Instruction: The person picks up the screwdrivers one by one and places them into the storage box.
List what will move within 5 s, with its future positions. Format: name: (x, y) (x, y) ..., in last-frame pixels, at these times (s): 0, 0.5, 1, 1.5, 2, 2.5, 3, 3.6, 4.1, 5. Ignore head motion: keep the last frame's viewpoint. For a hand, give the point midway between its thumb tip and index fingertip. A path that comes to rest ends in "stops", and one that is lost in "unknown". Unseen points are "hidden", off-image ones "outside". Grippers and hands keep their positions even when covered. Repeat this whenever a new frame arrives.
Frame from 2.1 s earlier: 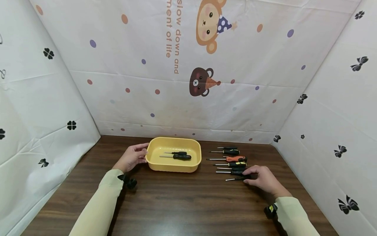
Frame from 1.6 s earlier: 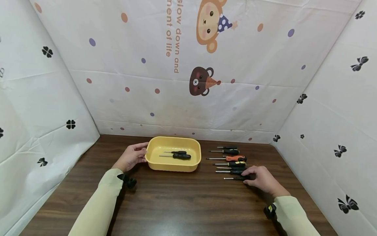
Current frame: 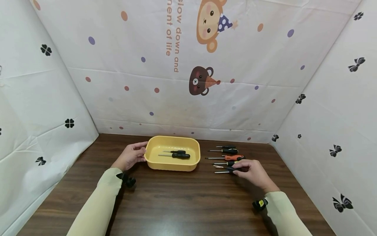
small black screwdriver: (227, 168) (217, 161) (209, 157) (202, 155) (192, 154) (184, 154) (178, 156) (176, 157) (177, 159) (176, 160)
right hand: (235, 172) (225, 164) (217, 159) (208, 157) (197, 156) (189, 156) (183, 157) (180, 159) (181, 162) (183, 162)

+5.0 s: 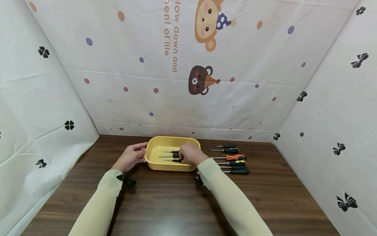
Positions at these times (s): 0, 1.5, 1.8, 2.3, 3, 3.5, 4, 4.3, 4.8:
right hand: (183, 162) (186, 160) (188, 157) (194, 154) (209, 158) (224, 165) (234, 170) (238, 172) (240, 172)

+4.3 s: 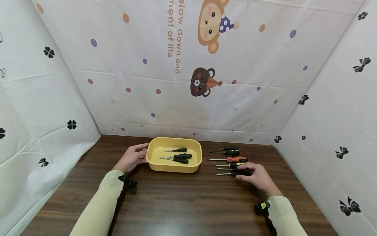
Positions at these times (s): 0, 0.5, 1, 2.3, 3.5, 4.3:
large dark-handled screwdriver: (233, 174) (232, 173) (233, 174) (231, 172) (213, 157) (192, 154)
right hand: (239, 174) (241, 174) (242, 176) (242, 176) (225, 160) (199, 156)

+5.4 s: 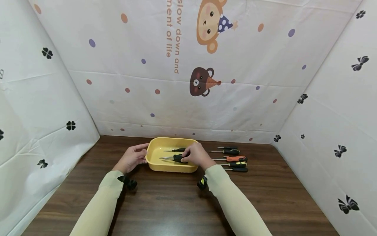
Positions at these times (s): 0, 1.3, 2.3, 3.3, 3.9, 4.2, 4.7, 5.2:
right hand: (182, 161) (184, 164) (184, 161) (200, 155) (214, 159) (222, 164) (236, 168) (238, 169)

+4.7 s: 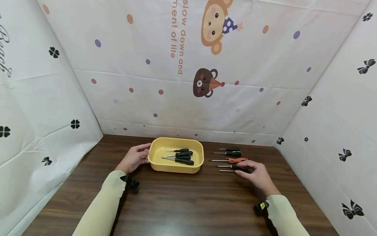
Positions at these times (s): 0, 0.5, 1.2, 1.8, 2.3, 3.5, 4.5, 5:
slim black screwdriver: (234, 171) (235, 170) (235, 170) (235, 171) (235, 171) (233, 169) (215, 160) (209, 157)
right hand: (238, 170) (240, 171) (242, 173) (243, 175) (243, 176) (240, 173) (225, 162) (215, 158)

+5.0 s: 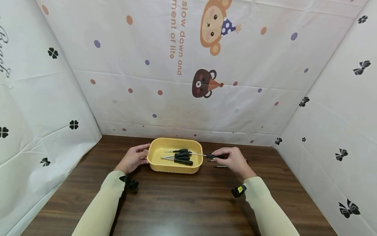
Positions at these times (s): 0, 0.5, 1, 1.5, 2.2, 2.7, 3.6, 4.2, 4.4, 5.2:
slim black screwdriver: (209, 156) (198, 155) (189, 157) (182, 159) (179, 162) stops
right hand: (214, 158) (203, 158) (193, 159) (186, 161) (184, 165) (183, 165) (185, 165) (186, 165) (188, 163) (197, 155)

